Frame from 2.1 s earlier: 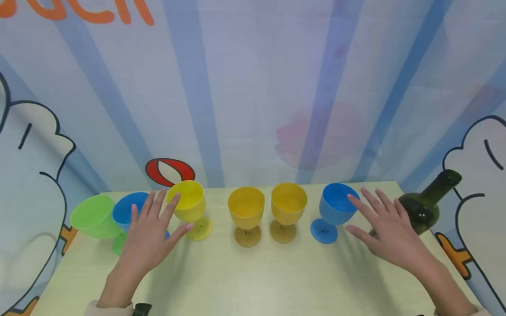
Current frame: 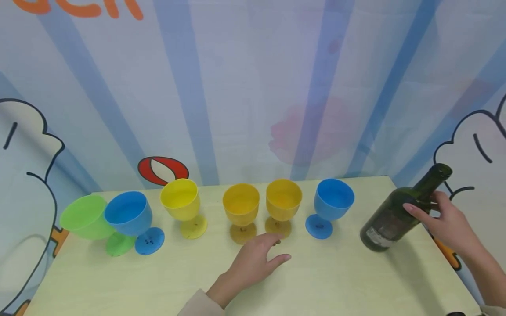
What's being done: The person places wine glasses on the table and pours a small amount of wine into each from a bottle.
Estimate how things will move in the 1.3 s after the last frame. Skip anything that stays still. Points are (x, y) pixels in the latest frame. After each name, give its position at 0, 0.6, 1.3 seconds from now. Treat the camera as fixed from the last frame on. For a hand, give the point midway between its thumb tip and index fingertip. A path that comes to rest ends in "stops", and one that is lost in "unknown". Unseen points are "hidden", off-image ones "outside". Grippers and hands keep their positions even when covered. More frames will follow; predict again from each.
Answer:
left hand: (284, 239) (321, 208) (325, 190)

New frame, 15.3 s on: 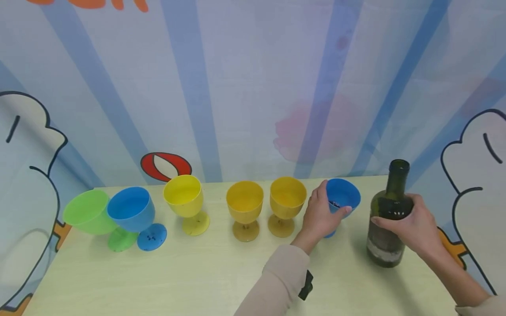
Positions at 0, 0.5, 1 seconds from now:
right hand: (378, 202) (382, 204) (389, 205)

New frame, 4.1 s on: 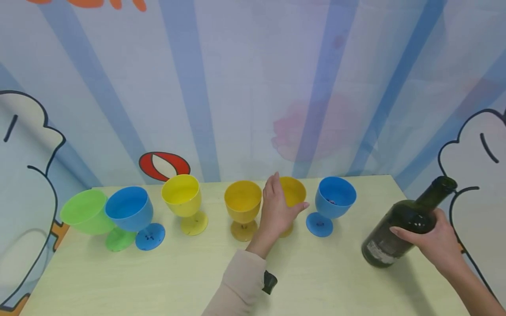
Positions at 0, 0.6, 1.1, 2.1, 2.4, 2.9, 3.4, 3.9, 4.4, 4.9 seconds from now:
dark green wine bottle: (403, 228) (403, 228) (404, 228) (405, 229) (406, 230) (402, 230) (397, 229) (391, 228) (386, 231) (384, 232)
amber plastic goblet: (288, 200) (288, 200) (288, 200) (293, 204) (294, 207) (299, 215) (302, 223) (302, 229) (305, 234) (304, 238)
left hand: (288, 184) (288, 185) (286, 186) (289, 191) (292, 194) (297, 202) (300, 210) (299, 216) (303, 221) (302, 224)
right hand: (398, 213) (397, 213) (397, 212) (397, 213) (399, 214) (394, 216) (390, 214) (382, 214) (371, 219) (367, 225)

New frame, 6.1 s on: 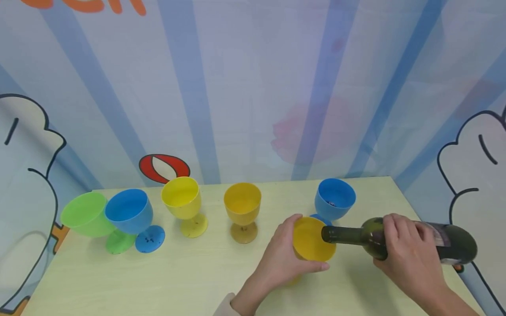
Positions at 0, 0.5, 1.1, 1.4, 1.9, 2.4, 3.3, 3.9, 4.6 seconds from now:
dark green wine bottle: (406, 240) (410, 240) (414, 237) (416, 235) stops

